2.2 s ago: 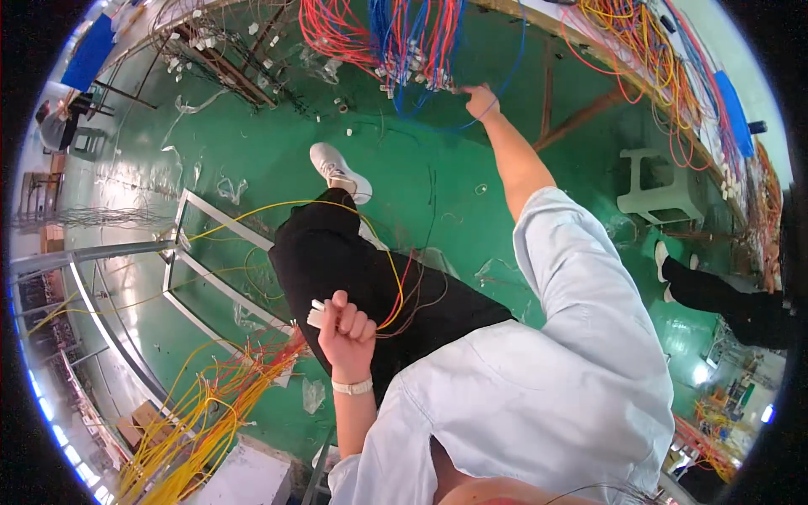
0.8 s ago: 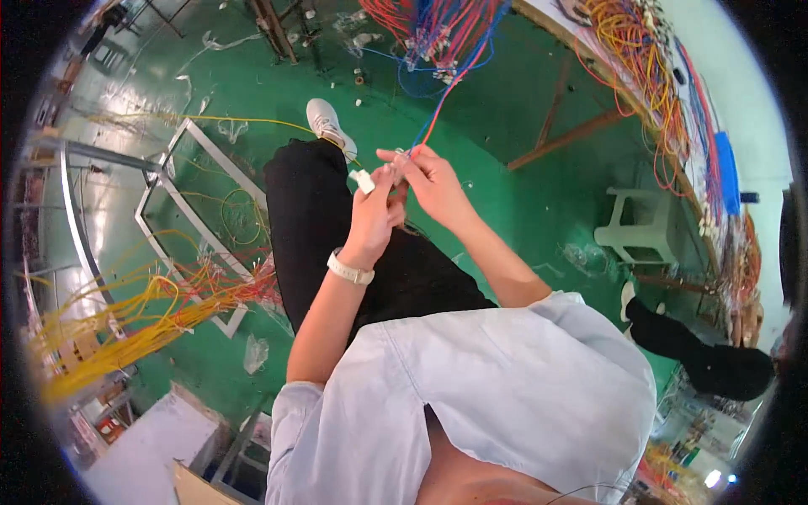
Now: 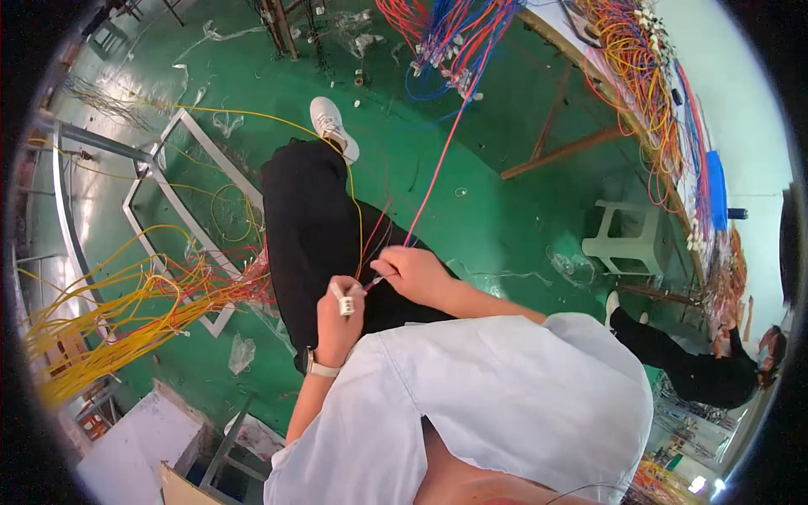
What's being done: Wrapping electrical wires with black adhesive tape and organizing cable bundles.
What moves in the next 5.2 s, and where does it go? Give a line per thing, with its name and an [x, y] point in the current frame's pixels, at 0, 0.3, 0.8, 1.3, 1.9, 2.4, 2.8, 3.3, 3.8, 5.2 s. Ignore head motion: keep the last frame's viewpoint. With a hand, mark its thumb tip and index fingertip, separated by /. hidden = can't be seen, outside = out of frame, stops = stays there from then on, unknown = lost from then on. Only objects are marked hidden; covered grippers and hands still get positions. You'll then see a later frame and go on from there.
multicolored wire bundle with white connectors: [351, 295] [316, 218] [345, 178] [360, 169] [362, 170] [352, 165] [272, 126] [361, 183] [343, 158] [340, 127]
left hand: [359, 285]/[355, 285] [323, 215]/[327, 201] [331, 162]/[366, 170] [356, 154]/[375, 152] [376, 160]/[382, 148] [369, 159]/[371, 159] [277, 115]/[288, 118] [365, 157]/[360, 153] [358, 160]/[352, 145] [335, 110]/[352, 104]
right hand: [377, 265]/[390, 259] [363, 227]/[385, 146] [382, 176]/[394, 170] [394, 172]/[397, 166] [395, 167]/[404, 162] [386, 167]/[385, 165] [395, 157]/[394, 172] [380, 179]/[382, 185] [342, 60]/[357, 56] [352, 164]/[352, 154]

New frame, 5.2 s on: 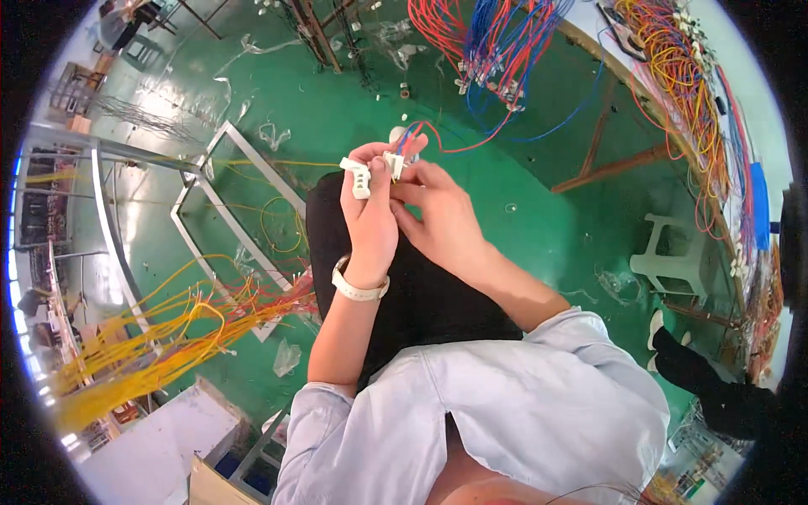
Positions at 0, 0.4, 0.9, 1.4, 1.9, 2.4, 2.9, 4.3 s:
multicolored wire bundle with white connectors: [381, 169] [374, 173] [382, 168] [312, 175] [448, 183] [366, 183] [393, 219] [423, 206]
left hand: [374, 156]/[393, 146] [366, 162]/[390, 155] [374, 159]/[393, 150] [296, 156]/[312, 155] [444, 182]/[446, 181] [366, 167]/[366, 168] [371, 188]/[388, 188] [424, 184]/[431, 179]
right hand: [395, 205]/[395, 196] [392, 218]/[391, 210] [392, 211]/[400, 203] [490, 217]/[476, 222] [471, 195]/[478, 196] [625, 182]/[617, 188] [444, 201]/[438, 198] [455, 202]/[458, 202]

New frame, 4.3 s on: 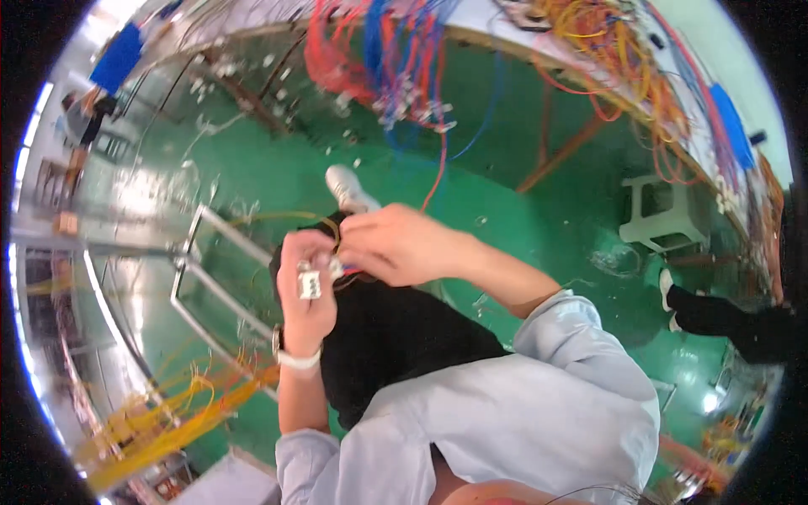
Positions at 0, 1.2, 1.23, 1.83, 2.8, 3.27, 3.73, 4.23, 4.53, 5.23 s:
multicolored wire bundle with white connectors: [326, 270] [332, 219] [330, 214] [282, 156] [308, 228] [339, 243] [335, 244] [299, 234] [288, 226] [334, 210]
black adhesive tape roll: hidden [534, 3] [534, 3] [539, 15] [327, 250] [360, 259] [347, 257] [334, 254] [331, 259] [340, 273]
left hand: [322, 251]/[327, 245] [335, 212]/[341, 217] [336, 208]/[343, 213] [286, 150]/[292, 153] [322, 224]/[303, 215] [339, 242]/[309, 228] [339, 237]/[306, 233] [301, 230]/[305, 231] [287, 220]/[300, 221] [335, 210]/[344, 223]
right hand: [351, 259]/[359, 257] [360, 220]/[370, 220] [361, 215]/[370, 216] [544, 17]/[551, 15] [355, 252]/[345, 227] [353, 247]/[347, 236] [347, 242]/[348, 238] [342, 249]/[344, 232] [343, 260]/[343, 234] [363, 264]/[359, 253]

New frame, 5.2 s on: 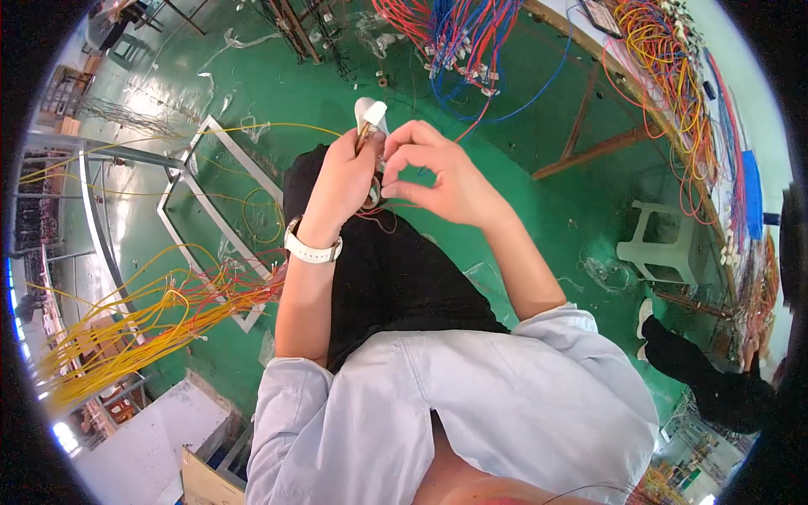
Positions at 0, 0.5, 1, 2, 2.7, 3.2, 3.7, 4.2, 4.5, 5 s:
multicolored wire bundle with white connectors: [371, 131] [373, 131] [367, 127] [394, 155] [430, 169] [405, 162] [404, 161] [408, 160] [411, 158] [414, 170]
black adhesive tape roll: [372, 193] [376, 183] [373, 186] [423, 200] [416, 231] [433, 218] [430, 219] [431, 218] [440, 223] [440, 226]
left hand: [373, 131]/[377, 149] [375, 129]/[384, 143] [369, 121]/[380, 135] [398, 146]/[408, 158] [447, 179]/[450, 194] [409, 158]/[419, 168] [413, 155]/[420, 158] [419, 157]/[423, 166] [427, 170]/[418, 159] [425, 180]/[419, 174]
right hand: [394, 192]/[394, 178] [404, 190]/[411, 153] [398, 174]/[398, 164] [431, 148]/[439, 141] [448, 178]/[459, 174] [437, 141]/[442, 136] [436, 141]/[441, 135] [437, 137]/[443, 131] [435, 145]/[437, 139] [448, 175]/[455, 147]

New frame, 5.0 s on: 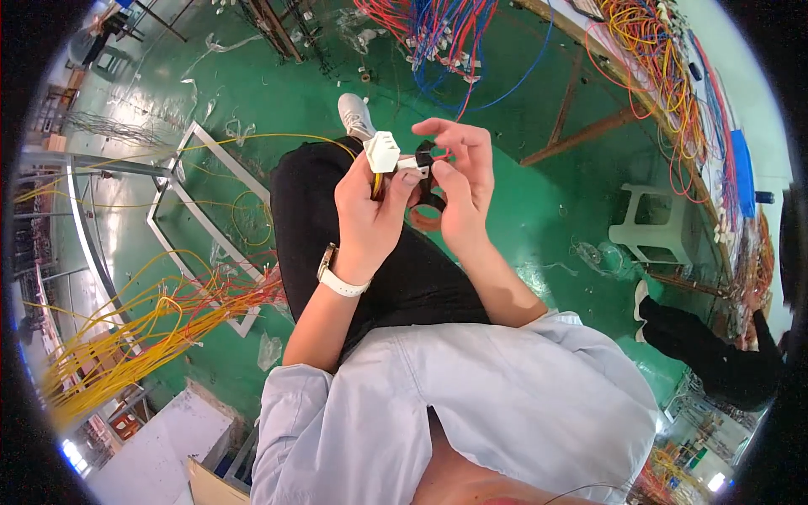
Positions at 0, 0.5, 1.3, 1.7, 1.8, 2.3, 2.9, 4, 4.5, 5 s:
multicolored wire bundle with white connectors: [398, 159] [398, 163] [401, 141] [382, 141] [381, 143] [381, 173] [349, 229] [369, 234] [338, 207] [331, 206]
black adhesive tape roll: [427, 212] [428, 213] [429, 157] [422, 160] [423, 159] [388, 151] [361, 211] [384, 215] [365, 202] [391, 220]
left hand: [409, 168]/[403, 163] [411, 171]/[404, 166] [401, 160]/[405, 148] [376, 138]/[386, 158] [376, 143]/[386, 161] [380, 179]/[381, 183] [339, 209]/[335, 190] [348, 216]/[360, 197] [346, 206]/[338, 199] [327, 206]/[336, 195]
right hand: [432, 162]/[438, 133] [432, 175]/[426, 158] [420, 155]/[416, 146] [414, 160]/[410, 123] [410, 160]/[413, 118] [411, 183]/[395, 142] [373, 218]/[363, 187] [387, 225]/[388, 188] [379, 217]/[371, 217] [369, 194]/[365, 206]

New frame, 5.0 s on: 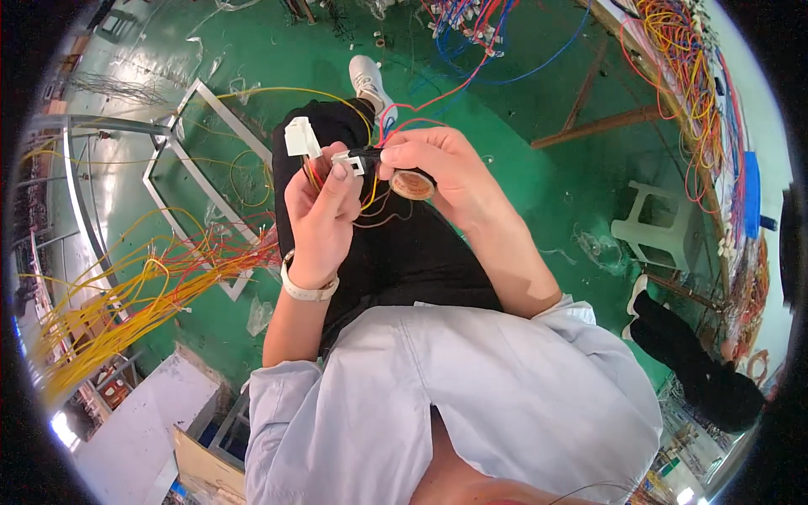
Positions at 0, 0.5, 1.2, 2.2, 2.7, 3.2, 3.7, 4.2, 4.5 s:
multicolored wire bundle with white connectors: [343, 162] [340, 153] [333, 144] [355, 159] [370, 157] [374, 162] [367, 147] [356, 145] [357, 147]
black adhesive tape roll: [412, 183] [400, 180] [390, 143] [356, 127] [383, 120] [416, 161] [402, 159] [408, 173] [405, 167]
left hand: [340, 161]/[350, 151] [341, 159]/[345, 141] [331, 152]/[332, 145] [349, 157]/[356, 175] [372, 165]/[368, 182] [372, 170]/[368, 148] [378, 158]/[376, 160] [347, 144]/[363, 138] [358, 147]/[366, 148]
right hand: [390, 152]/[384, 164] [379, 174]/[385, 173] [370, 148]/[357, 110] [387, 147]/[366, 114] [414, 107]/[377, 105] [423, 164]/[398, 123] [411, 175]/[388, 137] [400, 161]/[388, 148] [391, 165]/[395, 160]

